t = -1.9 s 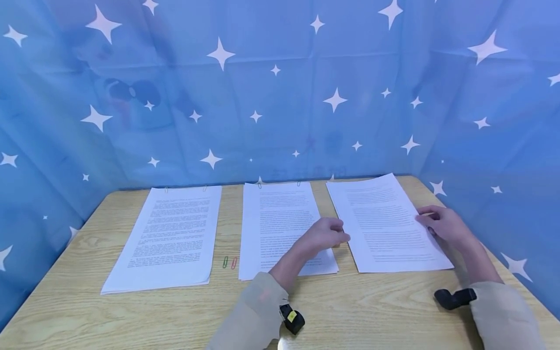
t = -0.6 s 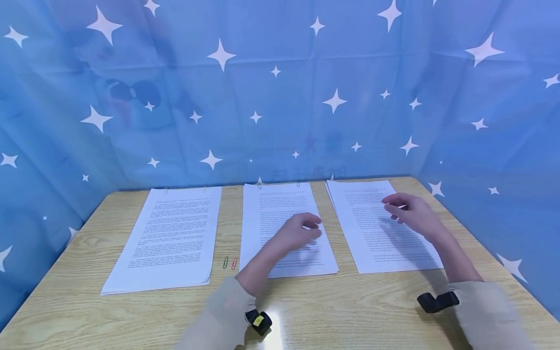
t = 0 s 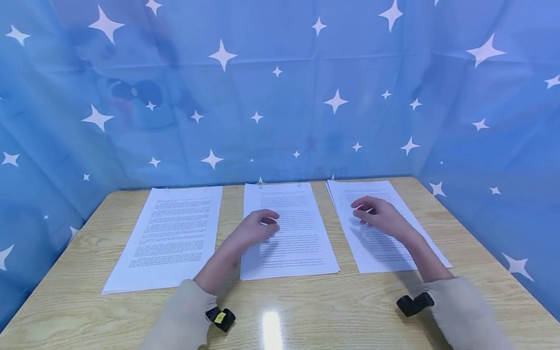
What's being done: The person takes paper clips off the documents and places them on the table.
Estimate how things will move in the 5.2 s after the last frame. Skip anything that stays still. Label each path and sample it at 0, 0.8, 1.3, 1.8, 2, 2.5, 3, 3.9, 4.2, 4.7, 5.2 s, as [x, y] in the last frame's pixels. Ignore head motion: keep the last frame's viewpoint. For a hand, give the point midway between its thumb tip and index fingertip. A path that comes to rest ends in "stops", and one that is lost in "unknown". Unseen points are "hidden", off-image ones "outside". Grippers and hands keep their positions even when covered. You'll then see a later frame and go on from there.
stack of printed papers: [285, 227] [285, 227] [287, 228] [288, 230] [288, 232] [291, 231] [298, 221] [300, 219] [303, 221] [300, 227] [293, 233]
green paper clip: [260, 186] [260, 186] [261, 186] [259, 190] [260, 191] [261, 192] [262, 171] [265, 154] [271, 153] [270, 159] [260, 168]
green paper clip: [299, 184] [299, 184] [300, 184] [298, 185] [298, 186] [299, 181] [308, 158] [317, 148] [330, 149] [335, 155] [328, 158]
left hand: [285, 223] [246, 221] [249, 226] [255, 232] [256, 235] [257, 239] [260, 230] [258, 226] [257, 226] [261, 209] [254, 188]
right hand: [360, 211] [335, 217] [332, 221] [331, 223] [332, 221] [333, 224] [342, 214] [346, 206] [347, 204] [343, 212] [335, 212]

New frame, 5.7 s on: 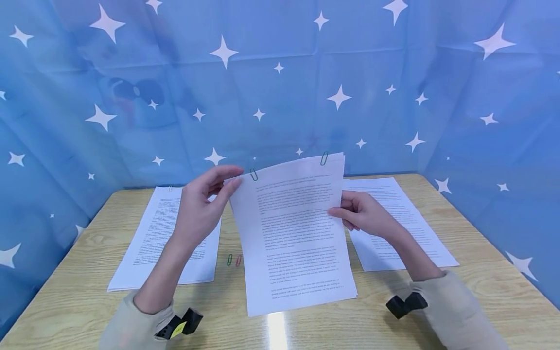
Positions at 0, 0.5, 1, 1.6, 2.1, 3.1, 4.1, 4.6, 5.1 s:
stack of printed papers: [292, 233] [291, 235] [291, 236] [291, 236] [295, 233] [297, 226] stops
green paper clip: [254, 175] [251, 183] [248, 186] [242, 181] [238, 177] [234, 200] [232, 236] [228, 252] [228, 269]
left hand: [248, 178] [253, 184] [253, 186] [244, 180] [240, 175] [238, 197] [237, 234] [234, 250] [235, 265]

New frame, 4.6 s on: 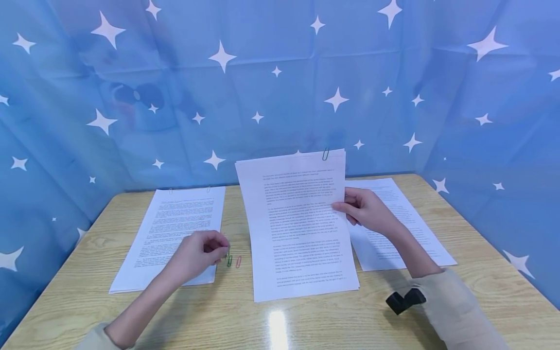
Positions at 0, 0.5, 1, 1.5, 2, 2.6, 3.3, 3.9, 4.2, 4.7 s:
green paper clip: [227, 253] [227, 269] [227, 276] stops
green paper clip: [326, 155] [325, 154] [324, 154] [325, 155] [324, 155] [321, 159] [318, 163] [314, 163] [313, 165] [312, 168]
left hand: [233, 250] [234, 266] [233, 271] [233, 259] [243, 235] [259, 205] [280, 181] [297, 172] [307, 168] [320, 169]

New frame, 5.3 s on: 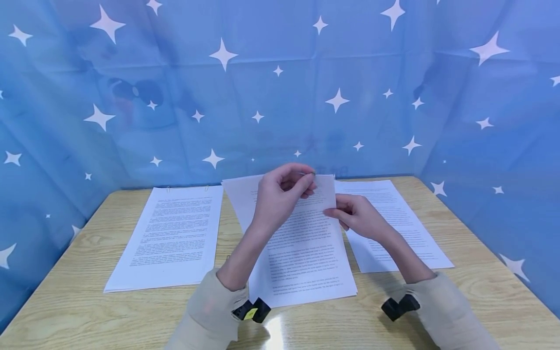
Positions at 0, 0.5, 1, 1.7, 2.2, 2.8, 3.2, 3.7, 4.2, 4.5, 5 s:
green paper clip: [315, 175] [315, 177] [305, 184] [279, 209] [262, 224] [249, 247] [245, 258] [246, 275] [244, 281] stops
left hand: [322, 176] [321, 175] [313, 181] [284, 204] [266, 218] [253, 242] [250, 253] [248, 270] [248, 274] [248, 266] [245, 230]

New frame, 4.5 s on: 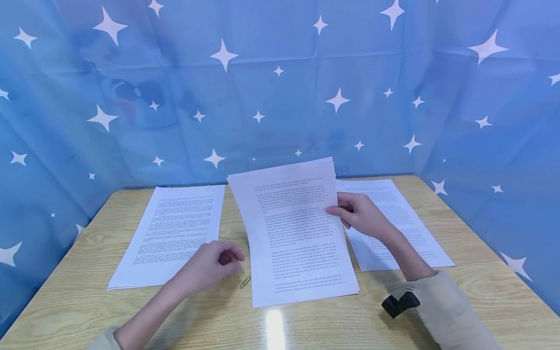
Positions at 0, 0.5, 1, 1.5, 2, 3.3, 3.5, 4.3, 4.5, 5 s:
stack of printed papers: [293, 231] [293, 231] [293, 229] [295, 214] [290, 206] [289, 216] [289, 219] [287, 225] stops
left hand: [248, 264] [245, 229] [249, 206] [257, 216] [256, 214] [259, 220] [258, 223] [253, 226] [250, 225] [243, 223]
right hand: [332, 209] [332, 209] [333, 205] [338, 196] [340, 198] [334, 215] [332, 217] [331, 215] [331, 214] [327, 209]

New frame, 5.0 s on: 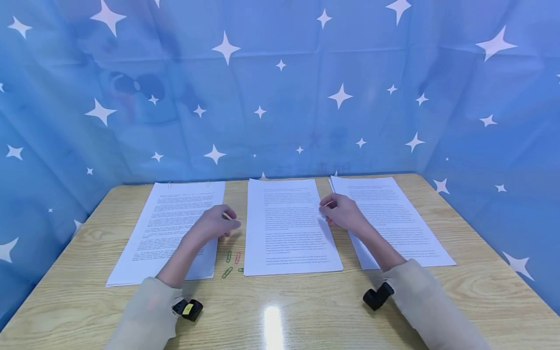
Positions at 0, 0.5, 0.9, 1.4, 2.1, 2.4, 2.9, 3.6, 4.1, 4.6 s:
stack of printed papers: [175, 229] [175, 229] [175, 229] [175, 229] [175, 229] [175, 229] [173, 232] [167, 232] [162, 224] [164, 217]
left hand: [244, 221] [225, 222] [207, 224] [183, 228] [154, 226] [142, 228] unknown
right hand: [328, 207] [299, 208] [272, 215] [247, 223] [235, 223] [229, 224] [226, 224] [217, 227] [214, 224] [219, 215]

